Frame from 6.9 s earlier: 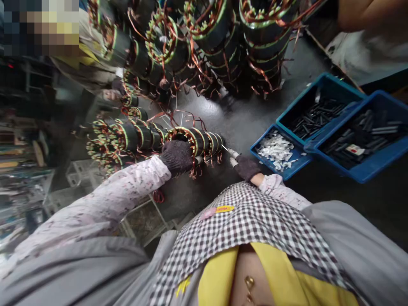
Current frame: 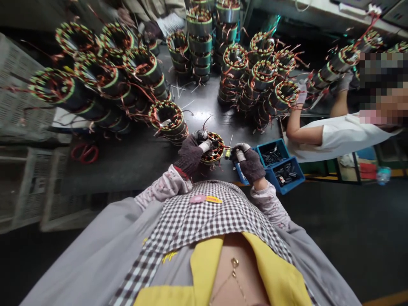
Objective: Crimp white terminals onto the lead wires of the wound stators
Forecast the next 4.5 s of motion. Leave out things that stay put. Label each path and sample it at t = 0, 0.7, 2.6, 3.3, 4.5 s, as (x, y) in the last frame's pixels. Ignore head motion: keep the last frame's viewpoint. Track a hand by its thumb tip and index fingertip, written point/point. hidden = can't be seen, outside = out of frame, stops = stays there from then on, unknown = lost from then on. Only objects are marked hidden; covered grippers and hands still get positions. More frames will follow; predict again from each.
wound stator with lead wires: (212, 148) (212, 147) (220, 147) (220, 148) (216, 150)
black insulating sleeve: hidden hidden (235, 147) (223, 150) hidden
left hand: (216, 141)/(208, 139) (217, 143)/(209, 139) (225, 144)/(213, 139) (223, 142)/(211, 135) (212, 132)/(205, 130)
right hand: (236, 149)/(232, 150) (228, 148)/(225, 147) (246, 141)/(242, 139) (231, 150)/(227, 149) (212, 136)/(213, 136)

